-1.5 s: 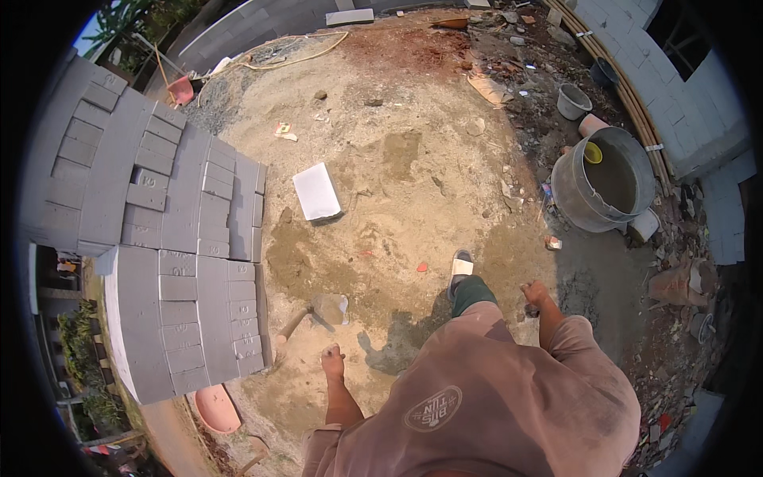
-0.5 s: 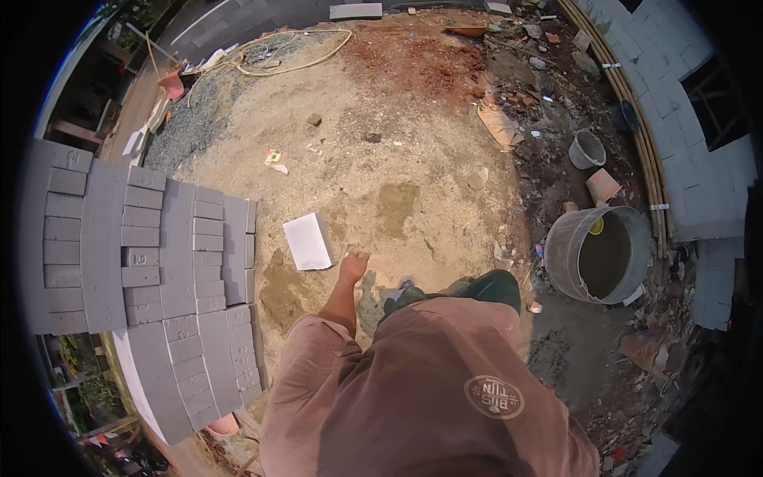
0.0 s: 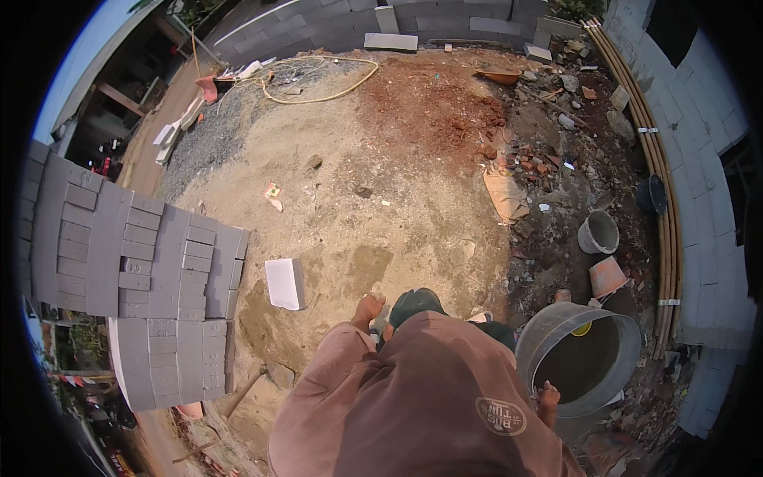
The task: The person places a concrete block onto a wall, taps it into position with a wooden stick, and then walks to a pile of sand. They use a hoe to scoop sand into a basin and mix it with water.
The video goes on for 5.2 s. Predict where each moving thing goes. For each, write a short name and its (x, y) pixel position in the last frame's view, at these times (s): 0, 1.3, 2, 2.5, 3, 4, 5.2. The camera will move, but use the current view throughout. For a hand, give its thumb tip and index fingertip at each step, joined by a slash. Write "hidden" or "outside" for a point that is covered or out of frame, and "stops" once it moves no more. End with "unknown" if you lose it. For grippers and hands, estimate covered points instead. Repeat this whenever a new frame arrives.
orange plastic scoop basin: (498, 76) (498, 76) (498, 76) (498, 76) (504, 73) (492, 69) (539, 245)
left hand: (387, 295)/(378, 297) (498, 173)/(492, 176) (506, 35)/(503, 39) (537, 78)/(530, 86) (534, 73)/(526, 80) (528, 64)/(529, 80) (565, 189)/(562, 195)
right hand: (550, 383)/(546, 385) (631, 170)/(631, 173) (601, 114)/(600, 113) (537, 74)/(538, 74) (514, 80)/(515, 78) (523, 49)/(520, 52) (388, 196)/(389, 195)

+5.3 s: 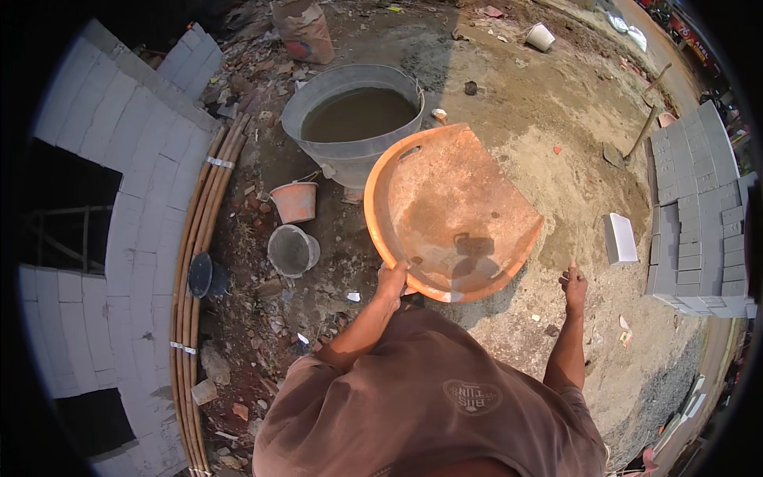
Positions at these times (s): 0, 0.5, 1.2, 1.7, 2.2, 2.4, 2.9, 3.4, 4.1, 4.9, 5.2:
orange plastic scoop basin: (451, 215) (475, 114) (440, 37) (456, 0) (528, 15) (562, 21) (598, 24) (613, 36) (633, 57) (631, 116) (638, 114)
hoe with wooden handle: (656, 81) (656, 81) (656, 81) (656, 81) (656, 81) (656, 81) (656, 81) (656, 81) (660, 94) (646, 114) (643, 111)
left hand: (409, 263)/(409, 262) (435, 136)/(434, 141) (420, 56)/(419, 64) (444, 17)/(441, 27) (516, 17)/(511, 23) (548, 18)/(544, 23) (588, 22)/(586, 25) (606, 33)/(603, 35) (624, 45)/(620, 47) (616, 94)/(612, 96) (629, 97)/(624, 100)
right hand: (573, 266)/(566, 270) (544, 260)/(537, 273) (564, 171)/(563, 182) (597, 141)/(594, 146) (603, 114)/(600, 119) (608, 111)/(605, 115) (665, 91)/(664, 95) (675, 58)/(679, 61) (671, 86)/(671, 88) (652, 81)/(655, 92) (651, 83)/(651, 94)

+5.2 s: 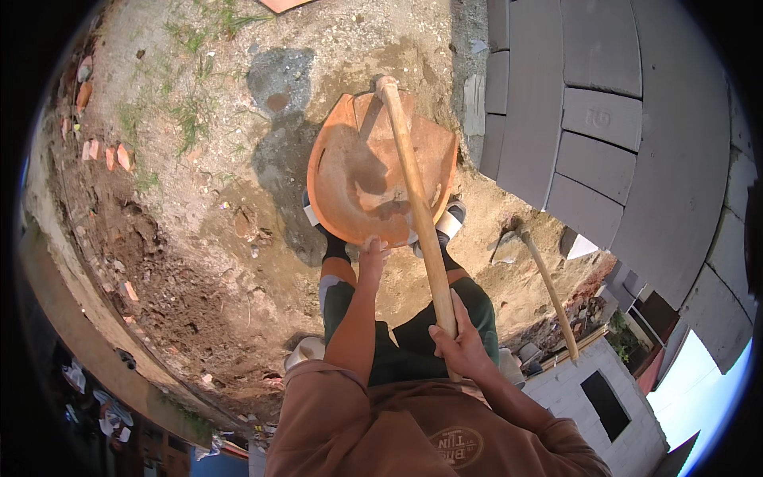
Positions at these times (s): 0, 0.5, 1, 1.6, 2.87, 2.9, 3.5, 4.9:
hoe with wooden handle: (417, 203) (411, 185) (471, 113) (449, 176) (483, 53) (488, 39) (489, 92) (462, 123)
left hand: (376, 241)/(377, 240) (484, 320)/(464, 315) (499, 208)/(481, 211) (459, 339)/(435, 336) (498, 182)/(475, 185) (503, 161)/(480, 166) (531, 212)/(513, 222) (508, 239)/(491, 249)
right hand: (436, 326)/(458, 290) (418, 203)/(425, 180) (461, 76)/(468, 75) (439, 192)/(445, 183) (474, 47)/(481, 46) (478, 32)/(485, 32) (482, 83)/(490, 83) (458, 112)/(471, 109)

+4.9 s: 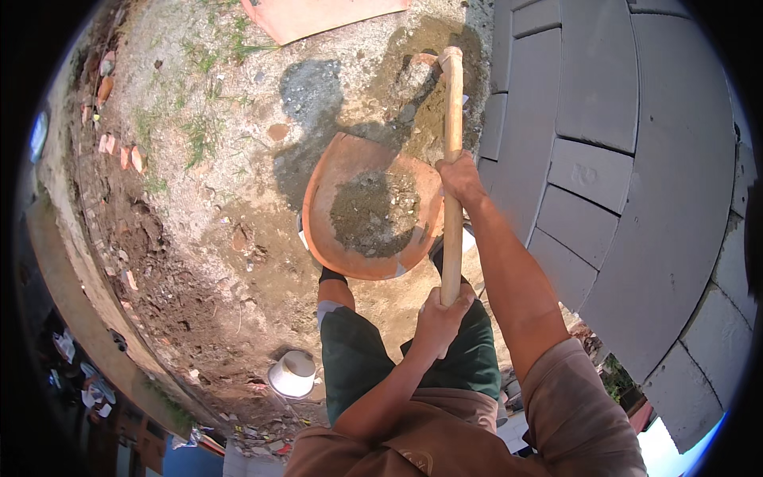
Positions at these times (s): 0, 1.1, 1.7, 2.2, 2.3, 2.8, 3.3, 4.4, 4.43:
hoe with wooden handle: (453, 167) (490, 145) (421, 262) (471, 49) (449, 64) (433, 160) (453, 165) (446, 213) (453, 193)
left hand: (471, 294)/(456, 300) (501, 271)/(488, 275) (401, 406)/(386, 403) (465, 161)/(447, 161) (457, 174)/(444, 178) (445, 300)/(424, 305) (437, 314)/(418, 312) (443, 356)/(425, 356) (448, 341)/(430, 341)
right hand: (443, 160)/(459, 156) (478, 129)/(493, 130) (407, 270)/(425, 259) (455, 57)/(475, 57) (437, 69)/(460, 68) (418, 182)/(440, 176) (441, 160)/(451, 155) (431, 224)/(446, 213) (436, 206)/(450, 196)

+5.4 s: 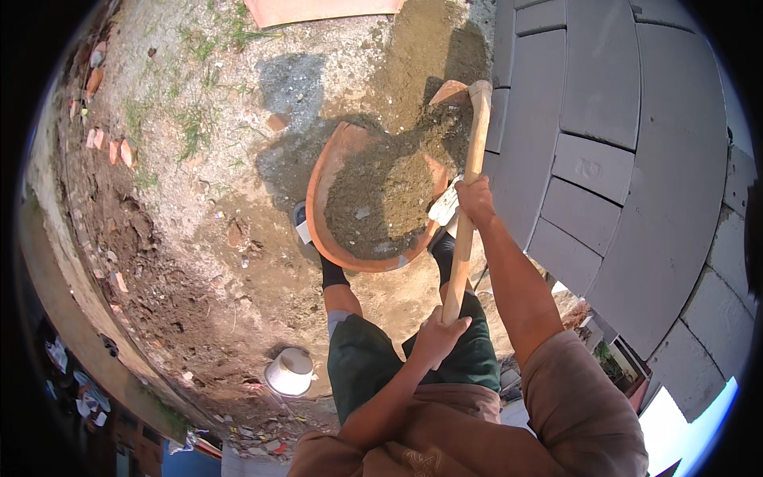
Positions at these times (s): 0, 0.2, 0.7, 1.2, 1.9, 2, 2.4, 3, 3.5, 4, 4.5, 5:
hoe with wooden handle: (470, 188) (432, 242) (494, 37) (484, 86) (437, 212) (454, 140) (437, 82) (423, 222) (497, 76) (509, 101) (460, 181) (454, 164)
left hand: (467, 321)/(448, 322) (414, 388)/(396, 382) (490, 147)/(471, 147) (499, 189)/(482, 196) (419, 363)/(397, 357) (427, 285)/(403, 273) (440, 182)/(417, 182) (431, 370)/(408, 370) (503, 195)/(482, 192) (534, 201)/(521, 201) (455, 313)/(436, 309) (422, 312)/(400, 303)
right hand: (459, 183)/(474, 183) (416, 254)/(434, 246) (480, 52)/(497, 50) (468, 94)/(487, 93) (429, 194)/(440, 187) (446, 124)/(459, 121) (421, 96)/(446, 92) (408, 241)/(419, 229) (484, 73)/(494, 65) (499, 98)/(518, 84) (452, 181)/(469, 173) (447, 157)/(463, 149)

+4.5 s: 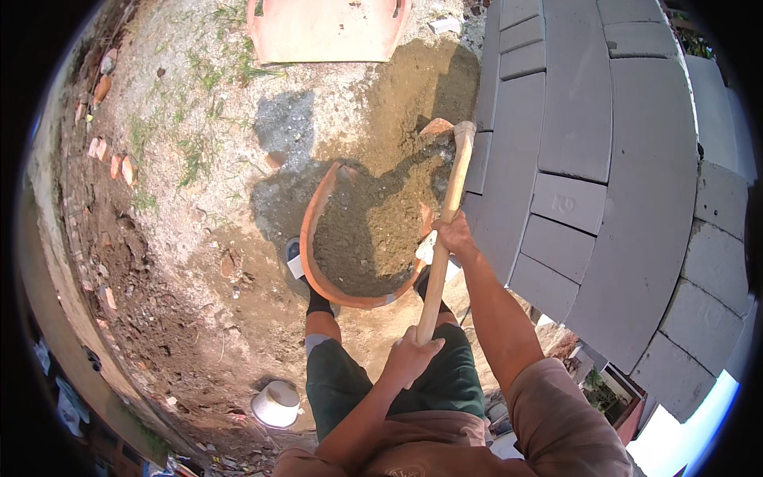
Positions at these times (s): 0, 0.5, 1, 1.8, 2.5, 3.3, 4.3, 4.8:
hoe with wooden handle: (447, 221) (442, 203) (452, 164) (463, 185) (482, 178) (395, 308) (446, 182) (455, 214)
left hand: (442, 343)/(423, 340) (410, 342)/(389, 334) (466, 266)/(451, 272) (453, 311)/(435, 309) (501, 282)/(489, 284) (348, 430)/(336, 427) (284, 315)/(272, 312) (307, 237)/(291, 233)
right hand: (439, 220)/(455, 212) (435, 197)/(450, 190) (440, 168)/(459, 163) (450, 182)/(459, 176) (473, 178)/(488, 168) (368, 322)/(405, 306) (434, 259)/(440, 253) (432, 256)/(427, 263)

